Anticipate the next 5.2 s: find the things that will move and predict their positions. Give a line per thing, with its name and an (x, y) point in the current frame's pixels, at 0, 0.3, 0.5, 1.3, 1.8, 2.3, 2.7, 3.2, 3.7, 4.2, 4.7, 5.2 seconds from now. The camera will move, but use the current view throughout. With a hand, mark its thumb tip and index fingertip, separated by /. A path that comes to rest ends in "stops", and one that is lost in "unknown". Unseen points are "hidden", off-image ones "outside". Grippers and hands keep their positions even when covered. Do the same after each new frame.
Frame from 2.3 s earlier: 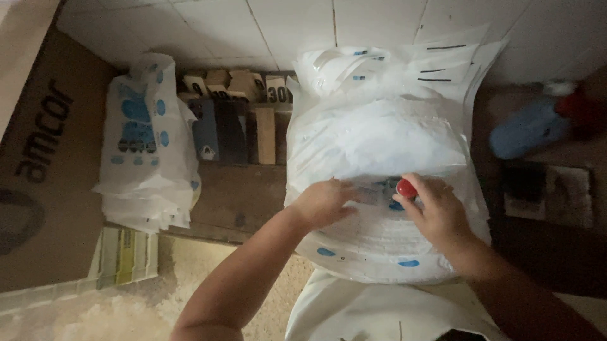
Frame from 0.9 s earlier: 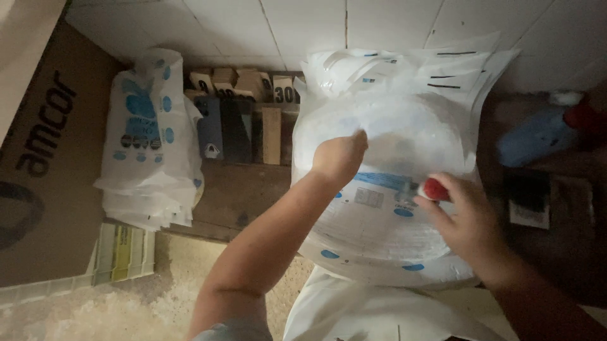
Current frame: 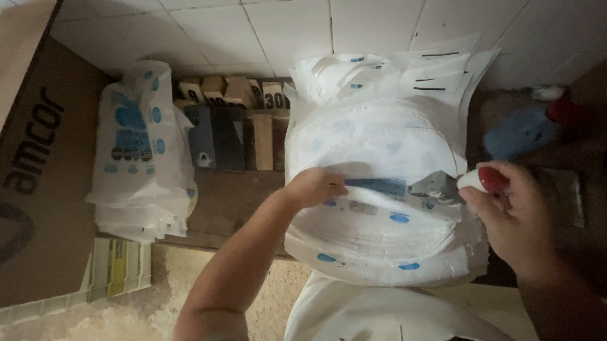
date stamp with red and white handle: (459, 185) (410, 201) (400, 195) (538, 172) (558, 166) (414, 195) (428, 176) (436, 171) (466, 187) (400, 194) (454, 183) (406, 201)
left hand: (344, 191)/(337, 193) (345, 145)/(342, 140) (343, 171)/(356, 156) (336, 212)/(345, 207) (343, 187)/(336, 185) (338, 150)/(335, 138) (357, 240)/(381, 218) (352, 244)/(341, 235) (341, 198)/(342, 196) (341, 205)/(350, 185) (332, 205)/(336, 200) (332, 159)/(328, 149)
right hand: (466, 191)/(479, 170) (406, 213)/(415, 191) (397, 203)/(406, 180) (544, 181)/(560, 156) (563, 170)/(583, 151) (415, 202)/(423, 176) (442, 171)/(447, 158) (453, 165)/(457, 154) (487, 185)/(487, 168) (402, 199)/(406, 177) (466, 190)/(479, 167) (405, 215)/(413, 192)

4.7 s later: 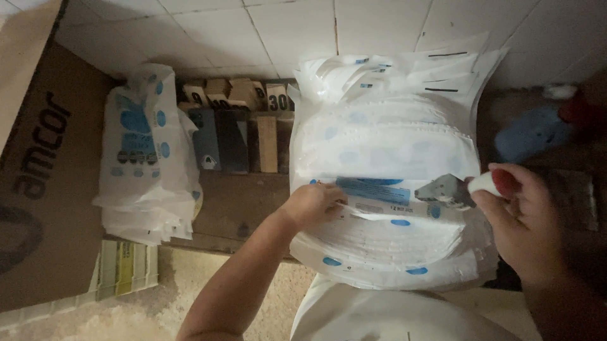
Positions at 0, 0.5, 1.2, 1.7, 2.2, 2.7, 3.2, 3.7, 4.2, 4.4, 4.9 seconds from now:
date stamp with red and white handle: (466, 188) (415, 206) (472, 185) (422, 213) (435, 178) (563, 178) (551, 169) (402, 207) (460, 188) (468, 203) (397, 216)
left hand: (339, 209)/(343, 204) (339, 162)/(335, 152) (334, 208)/(336, 208) (341, 182)/(326, 185) (332, 221)/(342, 210) (343, 188)/(336, 188) (346, 187)/(339, 148) (326, 229)/(331, 213) (325, 212)/(326, 211) (329, 213)/(321, 205) (326, 155)/(327, 147)
right hand: (478, 195)/(492, 171) (414, 220)/(422, 196) (486, 192)/(506, 167) (424, 225)/(436, 198) (444, 183)/(455, 160) (570, 182)/(587, 157) (559, 176)/(579, 154) (404, 217)/(407, 192) (471, 194)/(484, 167) (481, 213)/(495, 182) (399, 228)/(403, 204)

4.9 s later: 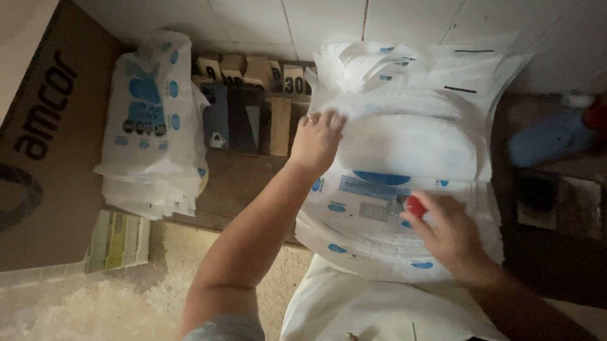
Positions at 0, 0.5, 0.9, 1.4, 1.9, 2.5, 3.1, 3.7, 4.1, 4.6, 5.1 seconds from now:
date stamp with red and white handle: (409, 207) (467, 184) (486, 203) (456, 222) (412, 198) (591, 180) (560, 177) (408, 206) (457, 183) (488, 203) (485, 210)
left hand: (340, 141)/(343, 133) (332, 204)/(341, 196) (340, 199)/(335, 198) (350, 187)/(336, 186) (352, 194)/(359, 175) (349, 183)/(342, 185) (362, 174)/(360, 134) (359, 217)/(366, 183) (328, 210)/(339, 200) (352, 219)/(353, 205) (372, 215)/(352, 202)
right hand: (409, 219)/(416, 195) (478, 189)/(492, 165) (499, 212)/(517, 185) (462, 234)/(478, 205) (415, 204)/(419, 181) (595, 189)/outside (565, 184)/(586, 161) (414, 213)/(417, 189) (467, 190)/(483, 162) (504, 210)/(522, 181) (497, 220)/(515, 188)

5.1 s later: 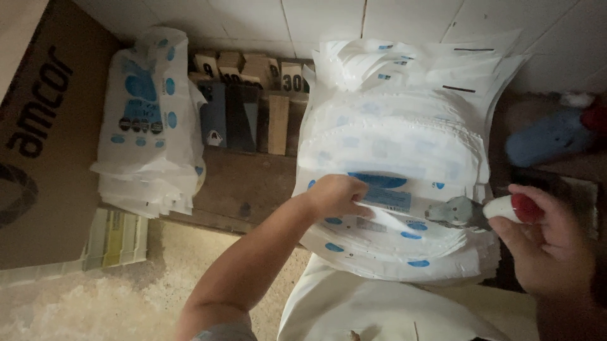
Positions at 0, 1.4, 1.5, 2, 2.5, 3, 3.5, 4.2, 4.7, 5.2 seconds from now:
date stamp with red and white handle: (483, 211) (548, 170) (582, 172) (560, 176) (542, 187) (403, 212) (498, 207) (426, 214) (440, 188) (508, 213)
left hand: (370, 216)/(350, 203) (329, 213)/(343, 203) (332, 209)/(345, 196) (342, 150)/(341, 146) (382, 270)/(394, 235) (350, 249)/(351, 241) (342, 227)/(343, 220) (351, 156)/(356, 143) (342, 233)/(341, 227) (350, 223)/(348, 221)
right hand: (495, 221)/(513, 190) (558, 179)/(586, 153) (590, 177)/outside (566, 181)/(584, 159) (555, 195)/(579, 173) (403, 223)/(411, 200) (513, 214)/(532, 186) (426, 227)/(436, 200) (446, 197)/(460, 174) (521, 220)/(544, 193)

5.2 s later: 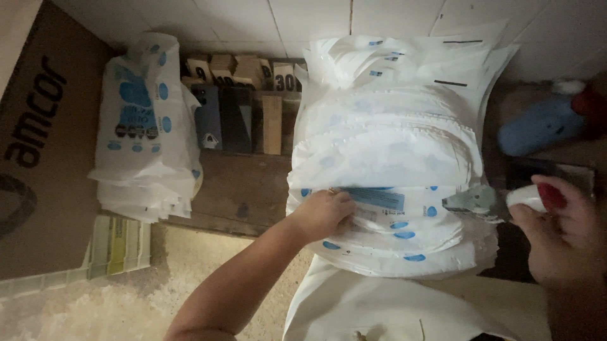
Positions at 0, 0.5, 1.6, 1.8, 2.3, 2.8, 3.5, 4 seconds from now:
date stamp with red and white handle: (502, 201) (396, 217) (444, 199) (438, 166) (422, 180) (403, 184) (558, 166) (568, 162)
left hand: (346, 218)/(344, 216) (365, 174)/(367, 163) (365, 134)/(363, 126) (374, 150)/(384, 137) (397, 218)/(401, 187) (397, 224)/(395, 172) (365, 249)/(363, 218) (339, 166)/(337, 165)
right hand: (515, 207)/(537, 179) (397, 221)/(399, 198) (463, 195)/(466, 174) (462, 163)/(450, 156) (427, 186)/(434, 160) (407, 193)/(412, 170) (564, 172)/(587, 149) (575, 166)/(595, 146)

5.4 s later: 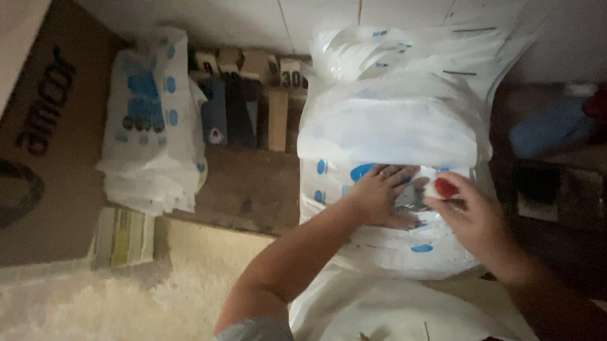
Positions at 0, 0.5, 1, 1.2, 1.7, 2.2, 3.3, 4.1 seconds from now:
date stamp with red and white handle: (427, 191) (531, 214) (589, 174) (562, 170) (564, 169) (576, 190) (435, 195) (419, 177)
left hand: (415, 227)/(417, 181) (356, 226)/(361, 218) (346, 200)/(354, 199) (347, 215)/(362, 198) (361, 233)/(354, 224) (368, 236)/(360, 224) (397, 224)/(398, 217) (408, 218)/(396, 175)
right hand: (432, 203)/(440, 179) (546, 220)/(568, 192) (590, 180)/outside (568, 177)/(587, 154) (571, 174)/(586, 156) (580, 210)/(584, 206) (456, 175)/(438, 172) (423, 182)/(430, 157)

